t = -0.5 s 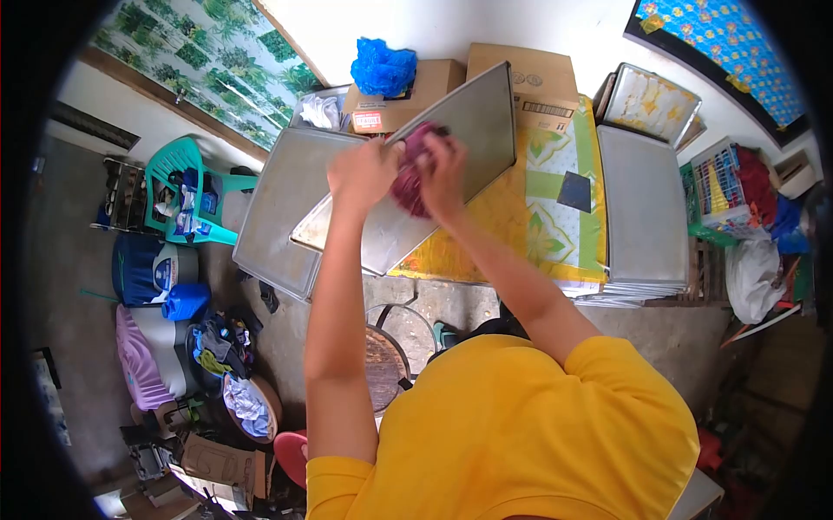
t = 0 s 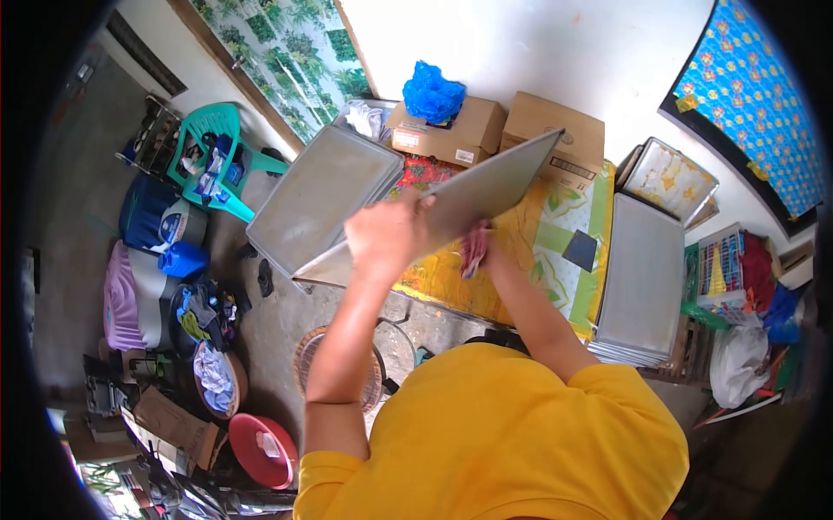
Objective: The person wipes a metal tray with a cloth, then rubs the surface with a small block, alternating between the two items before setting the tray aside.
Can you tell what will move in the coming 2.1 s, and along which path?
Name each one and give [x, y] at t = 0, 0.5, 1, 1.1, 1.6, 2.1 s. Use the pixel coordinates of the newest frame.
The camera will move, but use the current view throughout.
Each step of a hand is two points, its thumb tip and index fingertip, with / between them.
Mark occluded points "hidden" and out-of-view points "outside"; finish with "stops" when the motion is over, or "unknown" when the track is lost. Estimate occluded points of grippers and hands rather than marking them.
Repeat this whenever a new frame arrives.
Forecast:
large rectangular metal tray: [440, 211] [315, 214] [319, 225] [314, 219] [313, 202] [318, 202]
maroon cloth: [475, 247] [424, 263] [437, 275] [442, 277] [449, 286] [435, 292]
left hand: [429, 199]/[409, 208] [312, 218]/[304, 232] [342, 252]/[338, 252] [337, 246]/[334, 245] [336, 238]/[317, 222] [308, 268]/[285, 276]
right hand: [473, 224]/[461, 224] [414, 239]/[404, 241] [427, 247]/[420, 249] [431, 252]/[424, 251] [441, 259]/[433, 260] [426, 266]/[419, 269]

